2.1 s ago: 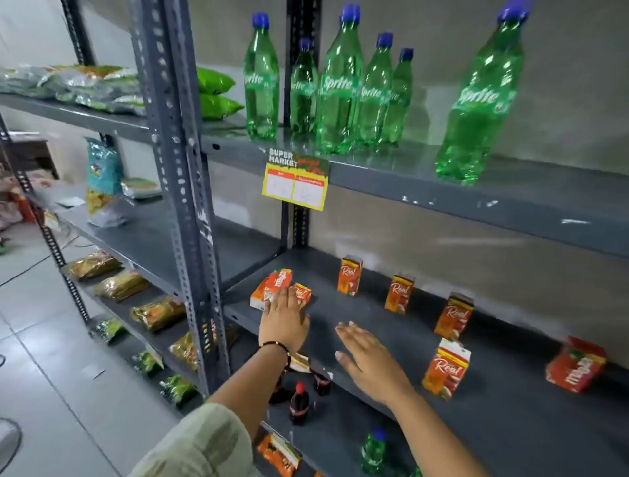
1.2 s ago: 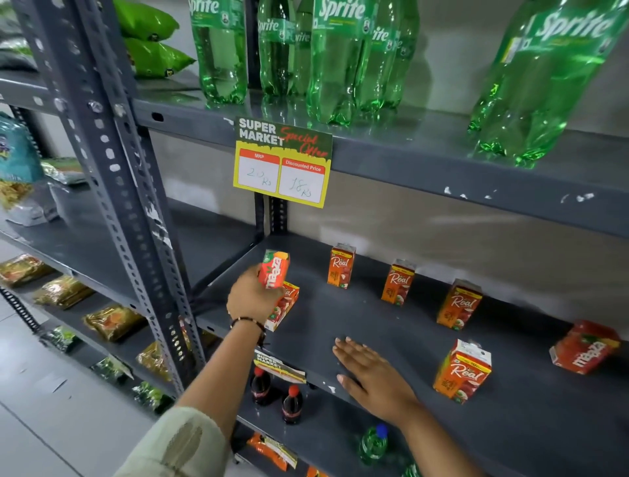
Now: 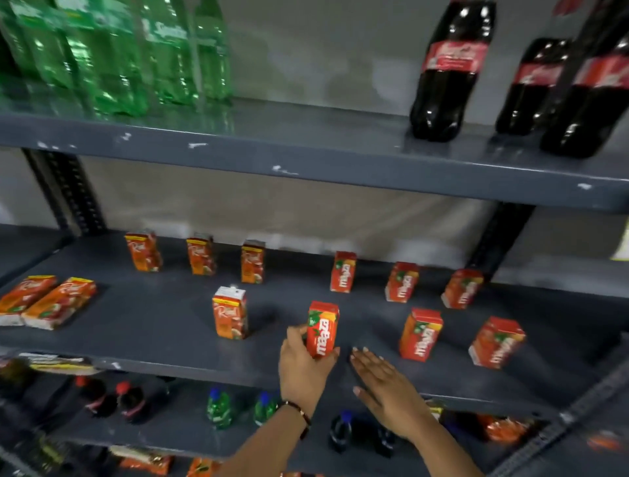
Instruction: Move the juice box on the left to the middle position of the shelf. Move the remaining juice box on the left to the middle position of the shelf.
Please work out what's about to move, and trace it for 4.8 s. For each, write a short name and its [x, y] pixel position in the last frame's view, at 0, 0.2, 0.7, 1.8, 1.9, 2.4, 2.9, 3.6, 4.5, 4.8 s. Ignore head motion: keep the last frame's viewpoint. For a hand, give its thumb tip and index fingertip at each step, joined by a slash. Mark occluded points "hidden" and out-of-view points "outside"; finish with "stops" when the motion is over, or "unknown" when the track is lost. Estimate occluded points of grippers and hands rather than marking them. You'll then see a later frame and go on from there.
red Maaza juice box: [321, 329] [342, 317] [342, 322] [331, 322] stops
orange Real juice box: [60, 302] [60, 302] [60, 302] [70, 292] [70, 291] [84, 295] [116, 282] [167, 300] stops
orange Real juice box: [24, 299] [24, 299] [24, 299] [24, 299] [24, 299] [24, 299] [24, 299] [24, 299] [26, 294] [25, 277]
left hand: [339, 354]/[311, 337] [357, 338]/[333, 325] [355, 345]/[331, 332] [67, 303]/[53, 298] [65, 296]/[57, 303] [91, 310]/[80, 301] [125, 302]/[104, 287] [164, 318]/[130, 288] [17, 309]/[8, 309] [19, 301]/outside
right hand: [354, 377]/[357, 367] [358, 374]/[356, 368] [357, 377]/[356, 368] [116, 356]/[120, 346] [115, 357]/[122, 342] [115, 367]/[120, 351] [116, 384]/[118, 366] [110, 388]/[116, 368] [90, 368]/[97, 344] [93, 366]/[97, 335]

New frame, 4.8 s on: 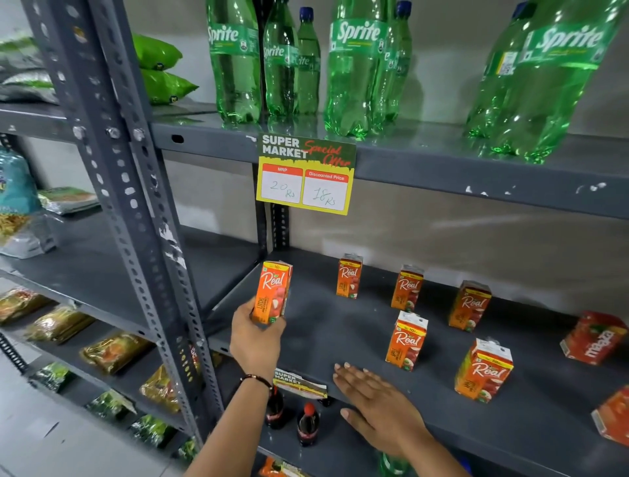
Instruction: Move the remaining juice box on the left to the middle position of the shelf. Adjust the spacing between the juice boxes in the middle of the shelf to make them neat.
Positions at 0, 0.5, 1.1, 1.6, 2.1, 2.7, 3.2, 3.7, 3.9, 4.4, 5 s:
orange Real juice box: [272, 292] [340, 317] [336, 322] [334, 322] [336, 321] [335, 322] [333, 321] [333, 322] stops
left hand: [283, 318]/[262, 303] [352, 339]/[329, 333] [335, 349]/[316, 316] [325, 351]/[319, 323] [339, 353]/[333, 328] [330, 350]/[326, 319] [326, 345]/[325, 325] [325, 346]/[326, 324] [324, 347]/[325, 325] [322, 351]/[322, 329] [321, 351]/[321, 329]
right hand: [345, 399]/[338, 363] [359, 407]/[353, 396] [397, 380]/[398, 361] [400, 363]/[404, 349] [402, 371]/[405, 354] [401, 374]/[406, 361] stops

